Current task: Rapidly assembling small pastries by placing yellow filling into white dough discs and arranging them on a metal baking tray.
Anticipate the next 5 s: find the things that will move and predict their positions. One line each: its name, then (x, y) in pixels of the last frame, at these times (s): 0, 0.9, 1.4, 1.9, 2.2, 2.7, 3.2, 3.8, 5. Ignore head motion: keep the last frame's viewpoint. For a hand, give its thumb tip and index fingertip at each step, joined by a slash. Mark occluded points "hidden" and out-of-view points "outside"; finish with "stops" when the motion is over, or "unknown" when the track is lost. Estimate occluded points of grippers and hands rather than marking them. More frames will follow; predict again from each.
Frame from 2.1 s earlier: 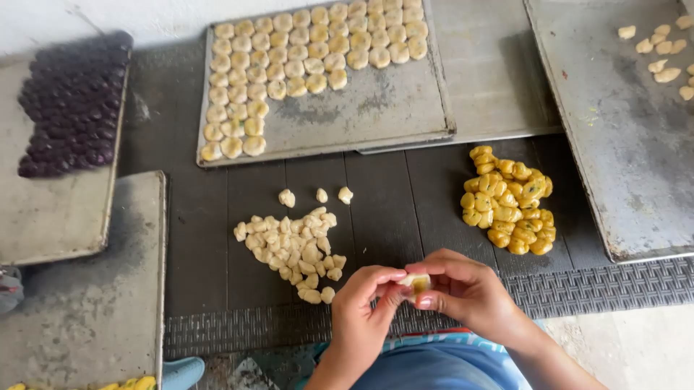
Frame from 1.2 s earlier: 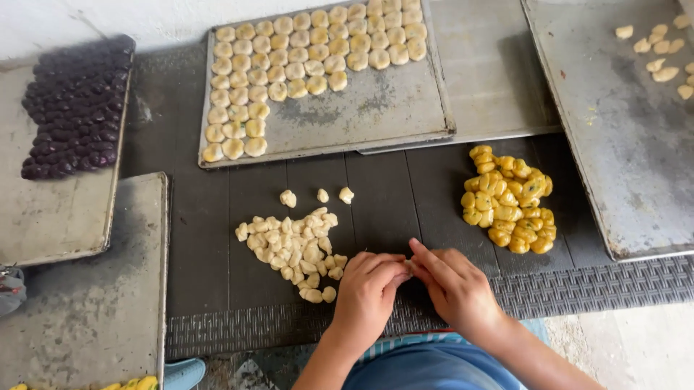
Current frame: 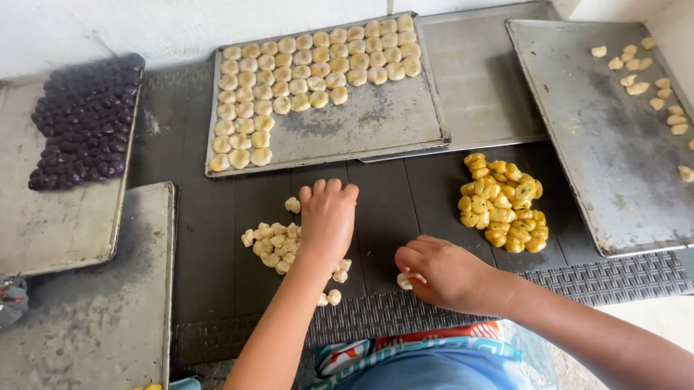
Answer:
round filled pastry with green flecks: (406, 281) (411, 191) stops
yellow filling piece: hidden hidden hidden (526, 177) (508, 188) (513, 194) (472, 232) (418, 280) hidden
left hand: (352, 205)/(351, 197) (426, 316)/(408, 268) (436, 329)/(425, 274) (434, 325)/(425, 274) (436, 335)/(427, 281) (429, 301)/(423, 263) (446, 335)/(432, 270) (403, 276)/(409, 277) (421, 284)/(417, 265)
right hand: (412, 279)/(405, 271) (419, 319)/(417, 276) (479, 206)/(481, 180) (516, 185)/(514, 171) (508, 188)/(508, 182) (527, 200)/(508, 193) (475, 264)/(475, 273) (418, 292)/(420, 280) (435, 273)/(411, 270)

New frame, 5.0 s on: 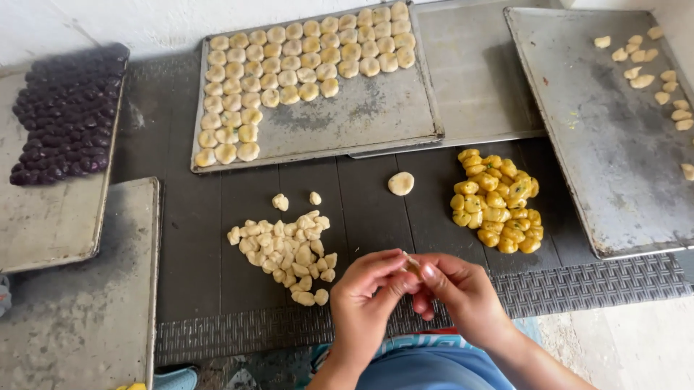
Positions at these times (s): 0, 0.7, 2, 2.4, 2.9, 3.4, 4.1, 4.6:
white pastry dough piece: (411, 265) (407, 257) (365, 177) stops
white pastry dough piece: (314, 198) (314, 198) (341, 203) (406, 262) (409, 270) stops
yellow filling piece: hidden hidden hidden hidden hidden hidden (477, 171) (498, 165)
left hand: (410, 280)/(406, 260) (405, 269)/(402, 247) (347, 208)/(341, 189) (381, 274)/(382, 250) (422, 311)/(403, 260) (418, 309)/(405, 260) (417, 308)/(405, 261) (412, 300)/(408, 277)
right hand: (426, 269)/(402, 265) (409, 261)/(406, 253) (366, 204)/(365, 197) (408, 265)/(405, 251) (411, 299)/(406, 255) (477, 211)/(464, 191) (474, 191)/(474, 176) (505, 176)/(490, 158)

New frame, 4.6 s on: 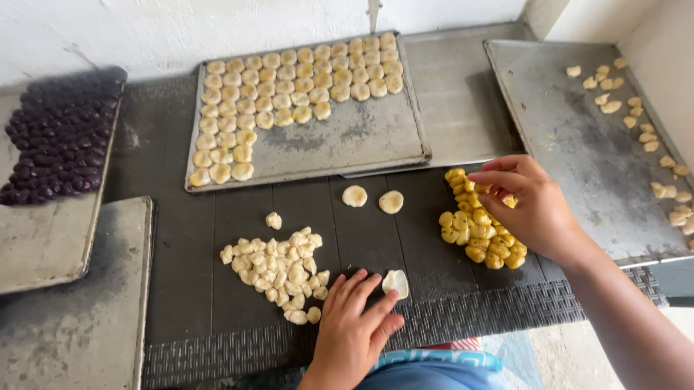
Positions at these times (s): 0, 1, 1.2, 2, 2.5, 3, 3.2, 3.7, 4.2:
white pastry dough piece: (396, 285) (398, 299) (401, 290) (390, 286) (390, 295) (392, 271) (418, 191) stops
white pastry dough piece: (273, 220) (273, 220) (273, 220) (273, 220) (273, 220) (280, 227) (321, 238) (390, 277) (386, 287)
yellow filling piece: (480, 186) (402, 304) (398, 290) hidden hidden hidden hidden hidden hidden
left hand: (401, 318)/(397, 295) (392, 307)/(389, 292) (391, 308)/(382, 277) (392, 292)/(385, 291) (375, 294)/(372, 277) (278, 231)/(286, 221) (329, 246)/(324, 225) (384, 286)/(375, 267) (390, 299)/(371, 303)
right hand: (487, 197)/(473, 180) (400, 321)/(391, 288) (405, 293)/(398, 279) (399, 289)/(394, 276) (386, 293)/(380, 272) (391, 270)/(390, 257) (399, 221)/(415, 197) (394, 291)/(388, 270) (396, 290)/(386, 273)

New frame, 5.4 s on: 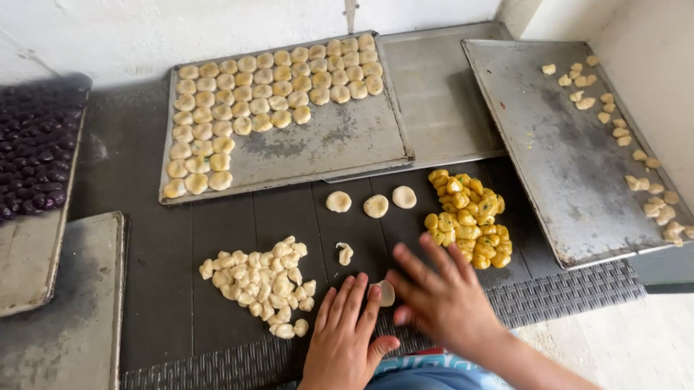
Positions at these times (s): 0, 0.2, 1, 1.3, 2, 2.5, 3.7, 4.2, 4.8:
white pastry dough piece: (383, 294) (383, 294) (383, 299) (381, 304) (383, 285) (386, 294) (377, 272) (372, 259) (372, 259)
left hand: (401, 342)/(378, 286) (399, 341)/(381, 289) (367, 289)/(373, 293) (379, 310)/(380, 284) (386, 306)/(380, 285) (384, 289)/(377, 294) (354, 307)/(362, 292) (304, 112)/(292, 92) (305, 87)/(302, 68)
right hand: (397, 305)/(390, 268) (449, 207)/(468, 184) (386, 320)/(383, 301) (387, 308)/(381, 300) (393, 285)/(387, 300) (396, 291)/(387, 282) (382, 276)/(377, 275) (315, 124)/(322, 86) (308, 99)/(314, 64)

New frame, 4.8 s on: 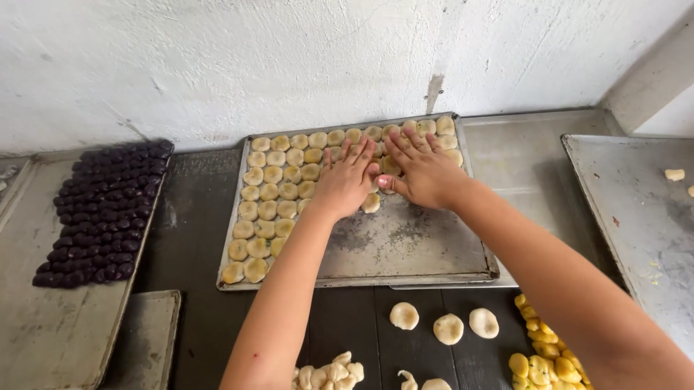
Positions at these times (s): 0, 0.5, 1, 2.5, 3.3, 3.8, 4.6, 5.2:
white pastry dough piece: (403, 316) (403, 316) (403, 316) (406, 313) (391, 196) stops
white pastry dough piece: (484, 323) (484, 323) (484, 323) (483, 326) (417, 194) stops
white pastry dough piece: (436, 385) (436, 385) (436, 385) (436, 385) (436, 385) (436, 385) (436, 385) (432, 360)
left hand: (375, 168)/(373, 144) (413, 158)/(402, 135) (387, 195)/(380, 161) (415, 316)/(405, 311) (395, 211)/(394, 194) (354, 221)/(353, 189) (323, 191)/(315, 151) (336, 232)/(329, 192)
right hand: (378, 184)/(386, 142) (405, 154)/(409, 128) (415, 199)/(412, 158) (483, 325)/(485, 321) (414, 205)/(416, 186) (386, 228)/(381, 189) (399, 275)/(374, 244) (439, 359)/(425, 345)

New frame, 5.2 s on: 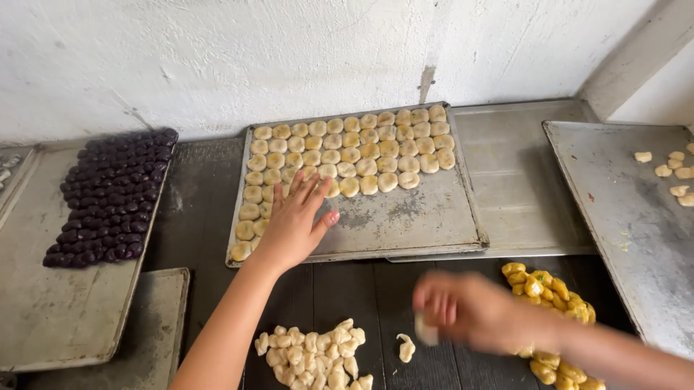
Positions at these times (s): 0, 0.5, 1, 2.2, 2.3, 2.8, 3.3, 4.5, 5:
round filled pastry with green flecks: (441, 297) (441, 297) (441, 297) (450, 175) stops
white pastry dough piece: (426, 328) (428, 178) stops
small white dough scrap: (406, 348) (409, 350) hidden hidden hidden hidden hidden outside outside
left hand: (336, 215)/(330, 178) (411, 360)/(419, 338) (419, 339)/(429, 329) (385, 318)/(398, 312) (386, 316)/(398, 312) (385, 319)/(399, 313) (373, 315)/(395, 313) outside outside
right hand: (432, 326)/(419, 313) (423, 172)/(430, 168) (438, 190)/(434, 163) (447, 173)/(452, 163) (450, 172)/(463, 167) (458, 157)/(456, 162) (425, 173)/(432, 141) outside (525, 287)/(531, 282)

